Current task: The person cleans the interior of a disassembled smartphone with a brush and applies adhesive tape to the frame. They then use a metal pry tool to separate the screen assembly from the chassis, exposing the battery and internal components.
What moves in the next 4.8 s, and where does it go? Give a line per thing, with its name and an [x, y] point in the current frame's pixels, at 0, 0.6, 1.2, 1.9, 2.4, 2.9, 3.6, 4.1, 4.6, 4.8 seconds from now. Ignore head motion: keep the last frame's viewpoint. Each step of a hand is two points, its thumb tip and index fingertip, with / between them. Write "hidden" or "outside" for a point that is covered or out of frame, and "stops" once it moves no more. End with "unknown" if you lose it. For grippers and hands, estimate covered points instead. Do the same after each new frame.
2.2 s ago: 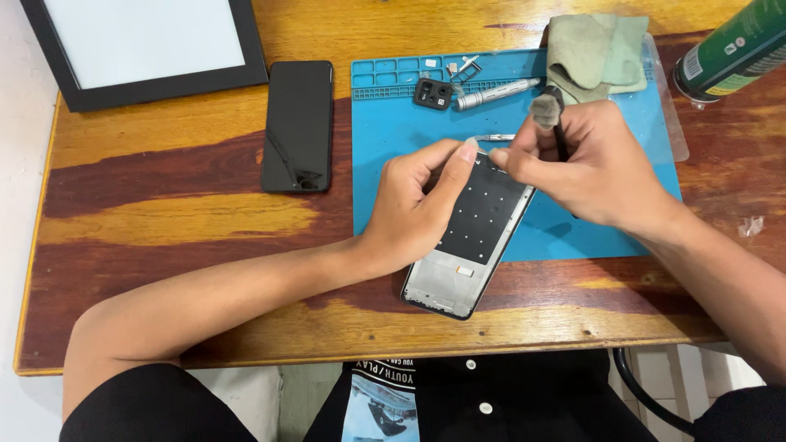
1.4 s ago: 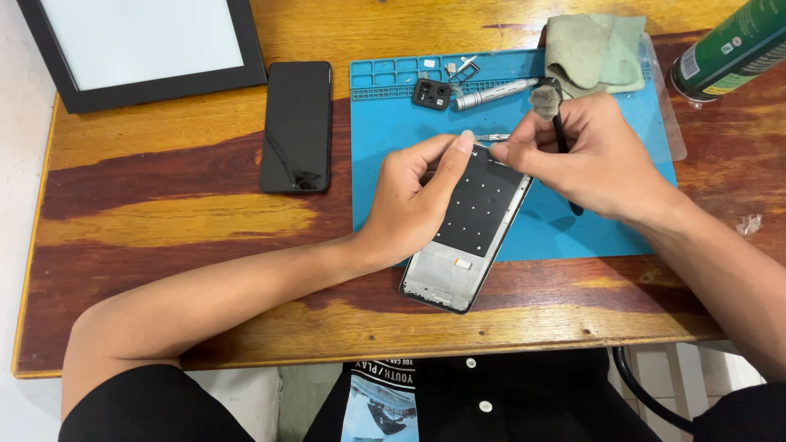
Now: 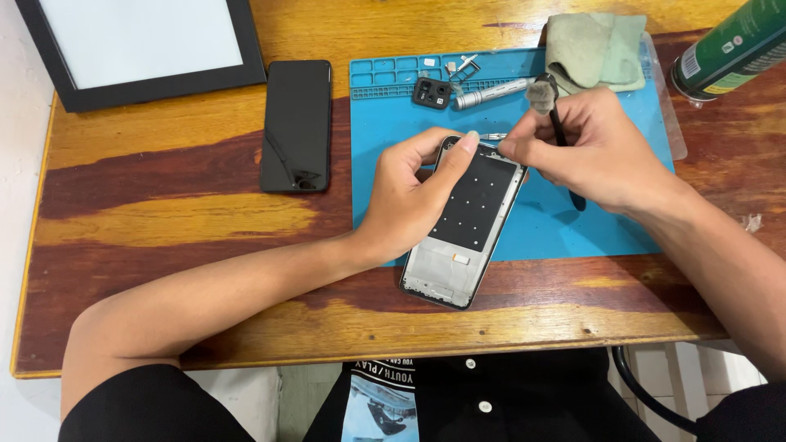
disassembled smartphone chassis: [464, 223] [467, 227] [465, 231] [468, 236] [470, 233] [468, 234] [469, 243] [465, 231] stops
left hand: [473, 145]/[486, 155] [480, 153]/[492, 160] [481, 158]/[491, 167] [474, 158]/[489, 169] [473, 150]/[490, 164] [472, 152]/[491, 163] [478, 161]/[494, 175] [483, 158]/[493, 165] [485, 159]/[487, 170] [480, 154]/[488, 164]
right hand: [509, 149]/[511, 158] [515, 147]/[518, 160] [508, 157]/[514, 166] [505, 160]/[512, 170] [508, 151]/[509, 162] [507, 156]/[509, 167] [501, 166]/[527, 181] [515, 154]/[514, 163] [513, 162]/[513, 166] [514, 160]/[507, 161]

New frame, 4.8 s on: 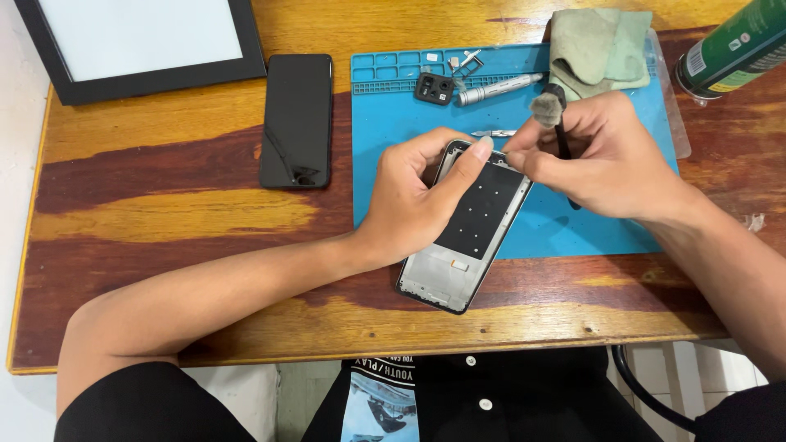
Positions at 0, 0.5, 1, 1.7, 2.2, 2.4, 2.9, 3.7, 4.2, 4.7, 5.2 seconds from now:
disassembled smartphone chassis: [464, 226] [464, 224] [463, 219] [474, 191] [471, 202] [471, 202] [469, 203] [468, 205] [468, 201] [455, 176] [439, 167]
black-handled cleaning brush: [562, 142] [556, 142] [558, 142] [573, 121] [606, 75] [606, 102] [588, 122] [617, 150] [618, 143] [585, 139] [594, 183]
left hand: [484, 152]/[492, 162] [482, 152]/[488, 159] [478, 155]/[480, 162] [433, 125]/[510, 160] [422, 126]/[517, 149] [433, 126]/[512, 149] [427, 129]/[509, 162] [428, 129]/[505, 157] [429, 125]/[507, 157] [403, 124]/[492, 133] [385, 122]/[460, 116]
right hand: [518, 158]/[511, 159] [507, 155]/[509, 158] [510, 153]/[506, 152] [530, 109]/[514, 118] [599, 44]/[570, 119] [556, 78]/[559, 126] [500, 132]/[531, 127] [509, 161]/[555, 172] [512, 150]/[542, 147] [488, 139]/[527, 144] [482, 222]/[524, 214]

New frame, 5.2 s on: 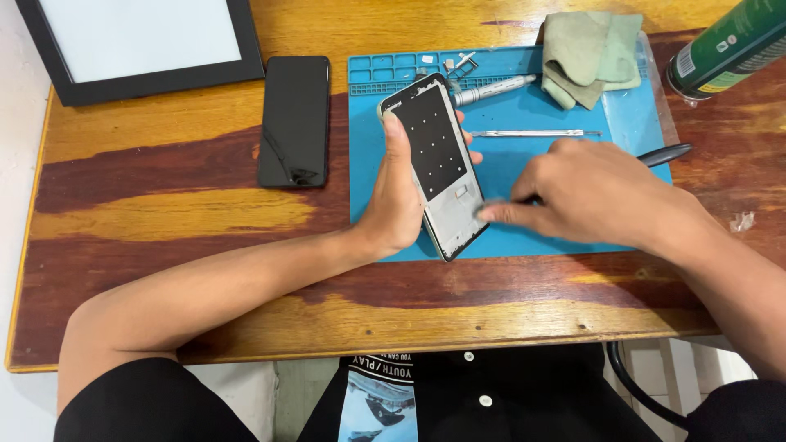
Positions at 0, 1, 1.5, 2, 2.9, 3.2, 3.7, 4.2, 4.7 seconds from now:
disassembled smartphone chassis: [436, 168] [444, 170] [461, 171] [481, 181] [475, 178] [484, 178] [512, 192] [473, 181] [474, 185]
black-handled cleaning brush: [587, 183] [543, 210] [535, 201] [570, 188] [544, 200] [559, 194] [600, 203] [617, 94] [585, 130]
left hand: [383, 124]/[457, 119] [374, 119]/[481, 129] [402, 117]/[497, 129] [433, 141]/[518, 156] [416, 138]/[511, 145] [432, 152]/[513, 161] [442, 199]/[533, 180] [413, 115]/[514, 132] [421, 123]/[514, 147]
right hand: [479, 222]/[520, 214] [459, 280]/[501, 250] [437, 263]/[489, 240] [455, 224]/[527, 217] [442, 231]/[497, 224] [450, 218]/[495, 195] [475, 224]/[547, 211] [546, 92]/[593, 95] [504, 134]/[570, 126]

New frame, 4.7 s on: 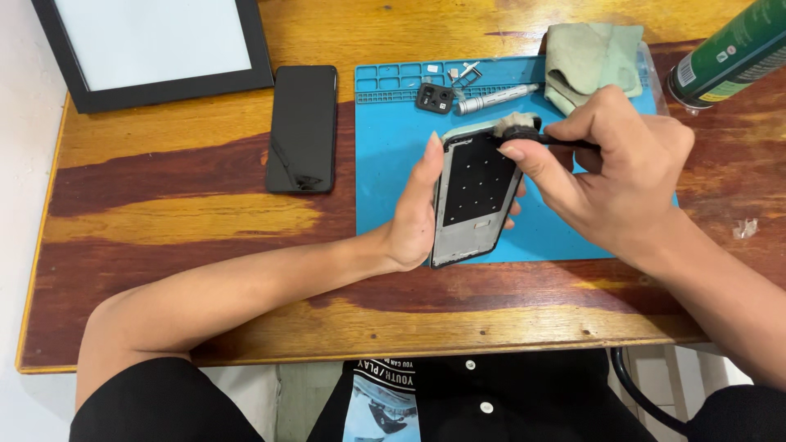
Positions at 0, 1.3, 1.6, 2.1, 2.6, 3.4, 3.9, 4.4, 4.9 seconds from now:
disassembled smartphone chassis: [476, 196] [455, 182] [455, 186] [449, 182] [429, 168] [441, 173] [441, 173] stops
black-handled cleaning brush: [583, 144] [600, 177] [586, 207] [644, 130] [640, 117] [663, 119] stops
thin metal pry tool: [546, 142] [546, 142] [546, 142] [546, 142] [552, 135] [580, 96] [577, 125] [560, 171] [551, 192]
left hand: [425, 136]/[515, 159] [404, 113]/[495, 135] [401, 118]/[494, 141] [388, 122]/[487, 136] [361, 124]/[451, 119] [391, 135]/[457, 124] [404, 134]/[456, 125] [409, 142]/[447, 133] [412, 136]/[450, 128]
right hand: [505, 147]/[568, 139] [492, 216]/[542, 198] [490, 265]/[542, 243] [551, 165]/[592, 151] [562, 154]/[550, 128] [569, 92]/[563, 77] [547, 149]/[517, 128] [535, 191]/[487, 148] [516, 205]/[467, 154]

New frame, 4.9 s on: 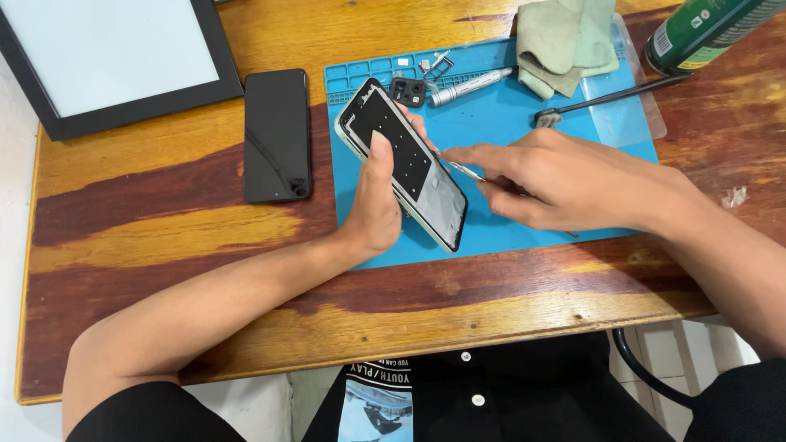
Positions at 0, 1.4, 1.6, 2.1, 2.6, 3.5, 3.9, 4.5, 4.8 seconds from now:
disassembled smartphone chassis: [404, 166] [404, 164] [404, 164] [401, 163] [399, 160] [413, 171] [417, 175] [428, 192] [427, 193]
thin metal pry tool: [495, 187] [468, 180] [479, 184] [482, 192] [476, 194] [479, 178] [481, 182] [497, 167] [497, 169]
left hand: [373, 135]/[417, 121] [362, 123]/[406, 121] [365, 117]/[414, 126] [363, 115]/[408, 123] [361, 113]/[404, 126] [375, 121]/[429, 125] [378, 134]/[429, 123] [372, 164]/[459, 157] [372, 160]/[460, 156]
right hand: [488, 196]/[436, 147] [462, 187]/[420, 128] [468, 186]/[427, 141] [463, 195]/[431, 151] [459, 196]/[429, 148] [464, 180]/[427, 129] [463, 181]/[434, 128] [469, 159]/[444, 99] [469, 156]/[444, 99]

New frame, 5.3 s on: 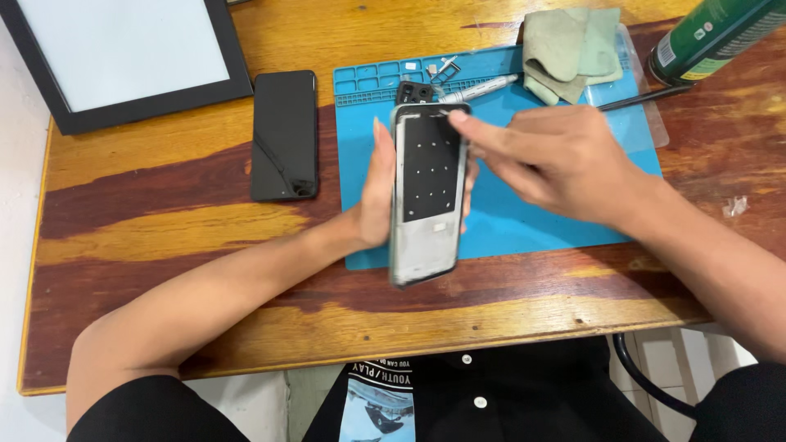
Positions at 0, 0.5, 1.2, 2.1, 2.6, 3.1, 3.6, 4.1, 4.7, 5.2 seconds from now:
disassembled smartphone chassis: [429, 194] [419, 188] [426, 182] [423, 180] [427, 180] [430, 185] [433, 201] [431, 199] [411, 170] [400, 153]
thin metal pry tool: [522, 162] [548, 106] [559, 70] [500, 125] [495, 124] [490, 123] [500, 127] [485, 162] [462, 195] [466, 207]
left hand: [367, 122]/[474, 159] [376, 98]/[484, 158] [383, 100]/[484, 144] [360, 99]/[463, 130] [360, 94]/[469, 128] [372, 98]/[477, 141] [398, 105]/[488, 164] [387, 106]/[484, 147] [344, 86]/[454, 125] [324, 87]/[445, 99]
right hand: [488, 154]/[455, 117] [533, 86]/[519, 66] [597, 85]/[610, 27] [495, 137]/[499, 128] [495, 132]/[505, 116] [491, 133]/[491, 105] [500, 141]/[494, 104] [491, 173]/[476, 143] [463, 208]/[456, 181] [461, 224]/[458, 211]

